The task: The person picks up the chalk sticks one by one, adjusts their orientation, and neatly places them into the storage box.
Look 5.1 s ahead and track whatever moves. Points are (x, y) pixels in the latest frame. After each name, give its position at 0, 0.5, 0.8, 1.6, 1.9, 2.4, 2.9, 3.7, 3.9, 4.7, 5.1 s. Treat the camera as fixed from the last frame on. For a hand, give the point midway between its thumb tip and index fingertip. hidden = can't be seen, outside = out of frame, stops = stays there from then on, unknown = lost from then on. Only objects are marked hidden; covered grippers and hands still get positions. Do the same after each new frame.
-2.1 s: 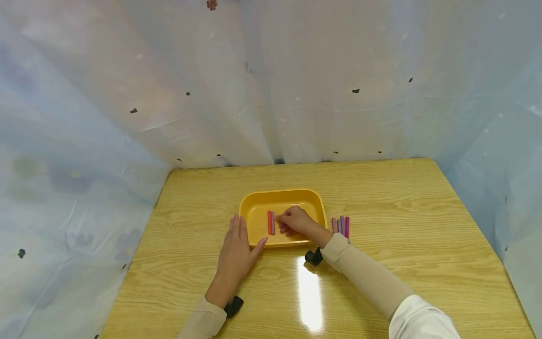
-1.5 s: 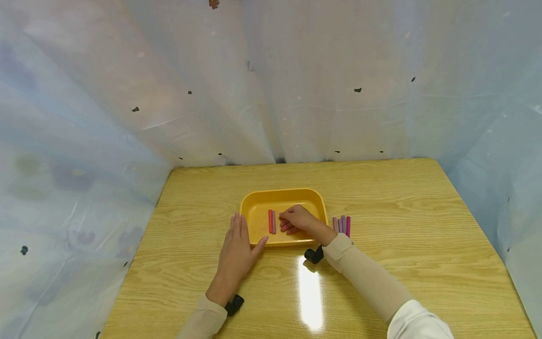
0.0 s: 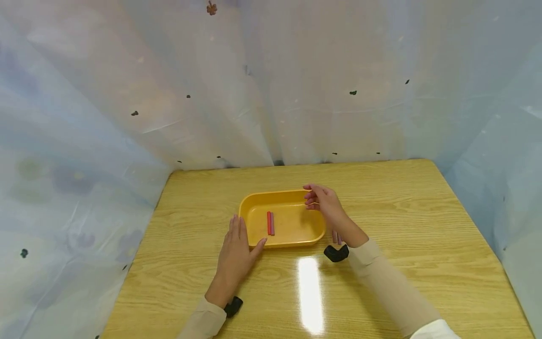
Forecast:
right hand: (304, 187) (335, 198) (344, 207) (346, 222) (346, 222) (345, 227) (344, 227) (345, 228) (345, 227) (341, 220) (340, 222)

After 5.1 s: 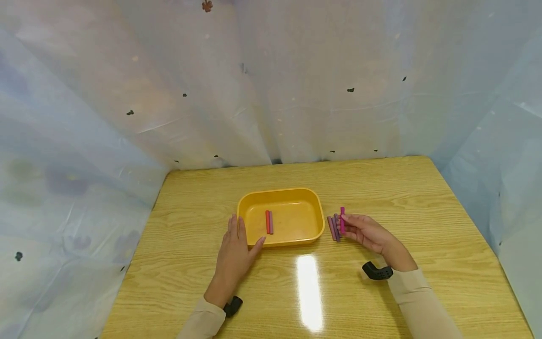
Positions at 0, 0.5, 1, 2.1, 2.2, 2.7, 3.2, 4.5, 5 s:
magenta chalk stick: (342, 220) (343, 221) (342, 216) (319, 220) (316, 220) (308, 218) (299, 215) (285, 218) (282, 220)
right hand: (338, 220) (341, 219) (339, 215) (315, 220) (313, 220) (304, 218) (294, 215) (279, 217) (276, 220)

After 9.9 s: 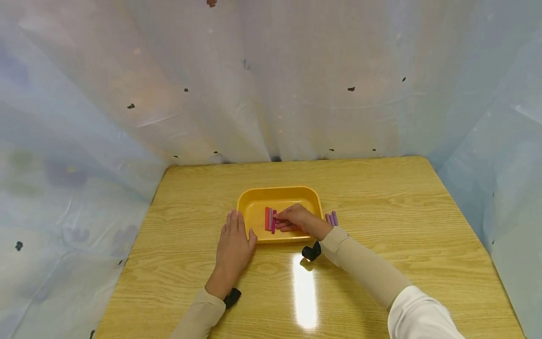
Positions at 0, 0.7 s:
right hand: (272, 219) (284, 203)

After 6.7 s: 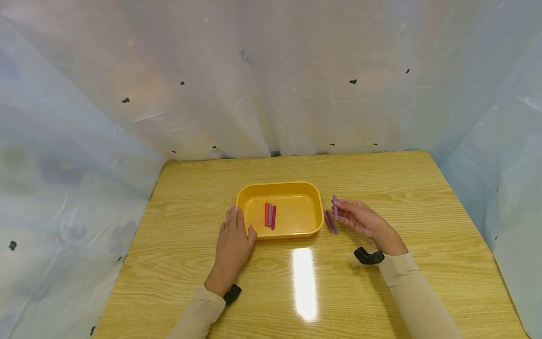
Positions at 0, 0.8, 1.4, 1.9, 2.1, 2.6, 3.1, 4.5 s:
light purple chalk stick: (335, 208) (332, 206) (319, 204) (310, 205) (306, 205) (297, 206) (291, 206) (283, 207)
right hand: (333, 205) (330, 202) (316, 200) (306, 201) (302, 202) (293, 201) (287, 202) (279, 203)

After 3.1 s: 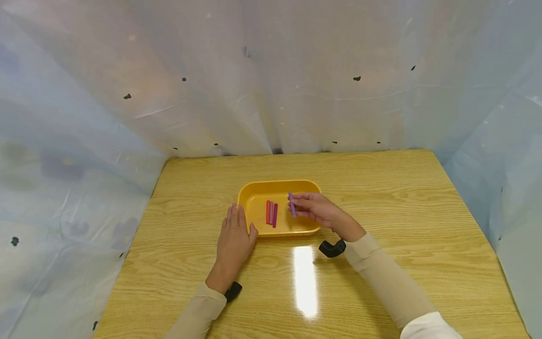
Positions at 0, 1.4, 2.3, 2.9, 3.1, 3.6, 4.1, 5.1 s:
light purple chalk stick: (292, 204) (285, 205) (285, 207) (285, 207) (285, 207) (283, 207) stops

